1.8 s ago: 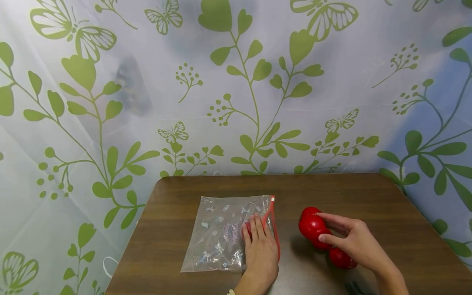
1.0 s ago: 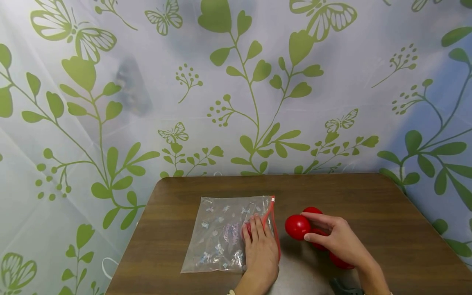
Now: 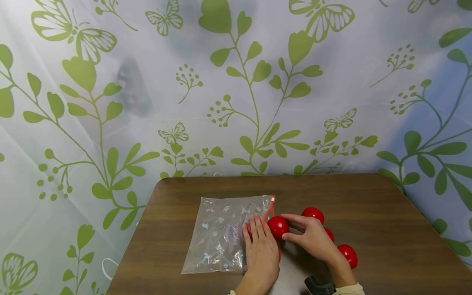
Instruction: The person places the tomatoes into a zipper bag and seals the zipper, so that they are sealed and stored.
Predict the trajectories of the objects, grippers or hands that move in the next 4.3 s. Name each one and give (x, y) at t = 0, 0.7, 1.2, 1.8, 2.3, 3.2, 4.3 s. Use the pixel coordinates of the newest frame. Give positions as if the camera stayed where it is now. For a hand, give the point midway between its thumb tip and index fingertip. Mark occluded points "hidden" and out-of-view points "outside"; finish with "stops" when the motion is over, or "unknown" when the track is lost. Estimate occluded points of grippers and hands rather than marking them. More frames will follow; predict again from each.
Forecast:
red tomato: (277, 227) (272, 229) (268, 229) hidden hidden (250, 235) (249, 235)
red tomato: (251, 230) (251, 230) (243, 233) (237, 234) (235, 233) (230, 233) (228, 234)
right hand: (285, 227) (278, 230) (272, 232) (272, 233) (269, 233) (264, 233) (264, 233)

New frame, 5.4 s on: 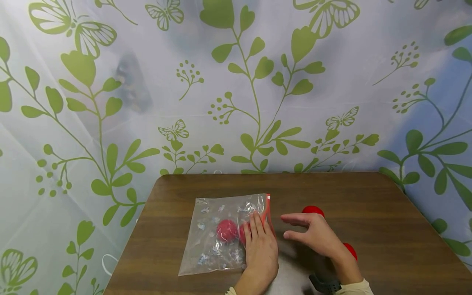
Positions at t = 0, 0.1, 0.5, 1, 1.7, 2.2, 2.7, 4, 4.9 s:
right hand: (286, 227) (289, 227) (306, 228) (325, 233) (344, 237) (359, 241) (360, 246) (356, 257) (358, 250)

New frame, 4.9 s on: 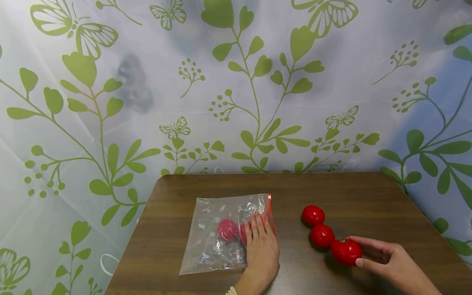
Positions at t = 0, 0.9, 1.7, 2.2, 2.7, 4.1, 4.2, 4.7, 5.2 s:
red tomato with green stem: (346, 252) (333, 242) (315, 235) (304, 233) (291, 232) (269, 223) stops
right hand: (357, 249) (343, 240) (324, 232) (314, 230) (300, 230) (276, 224) stops

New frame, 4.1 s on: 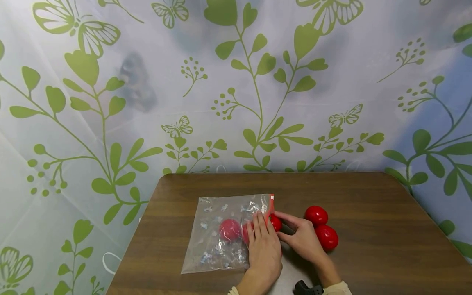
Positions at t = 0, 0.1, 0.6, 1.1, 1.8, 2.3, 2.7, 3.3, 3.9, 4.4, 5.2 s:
red tomato with green stem: (271, 223) (271, 223) (270, 222) (269, 220) (260, 217) (258, 216) (254, 216) (247, 214) stops
right hand: (278, 224) (278, 223) (280, 221) (278, 221) (273, 217) (272, 218) (268, 218) (264, 221) (280, 219) (295, 217) (328, 220)

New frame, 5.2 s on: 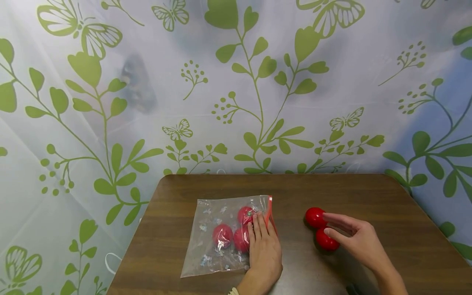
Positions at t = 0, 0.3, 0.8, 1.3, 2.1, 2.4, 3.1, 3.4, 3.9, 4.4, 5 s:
right hand: (329, 223) (336, 226) (345, 233) (352, 236) (346, 238) (343, 238) (339, 238) stops

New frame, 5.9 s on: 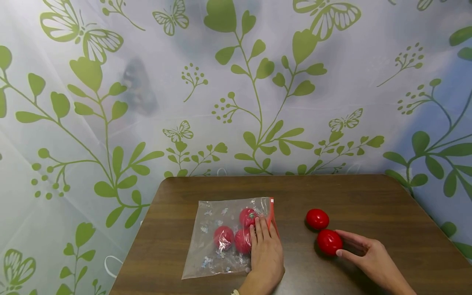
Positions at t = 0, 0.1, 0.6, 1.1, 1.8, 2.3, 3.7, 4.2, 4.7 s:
red tomato: (329, 243) (329, 243) (326, 242) (316, 237) (301, 231) (291, 229) hidden hidden hidden
right hand: (339, 242) (339, 242) (336, 241) (326, 237) (311, 231) (301, 228) (274, 231) stops

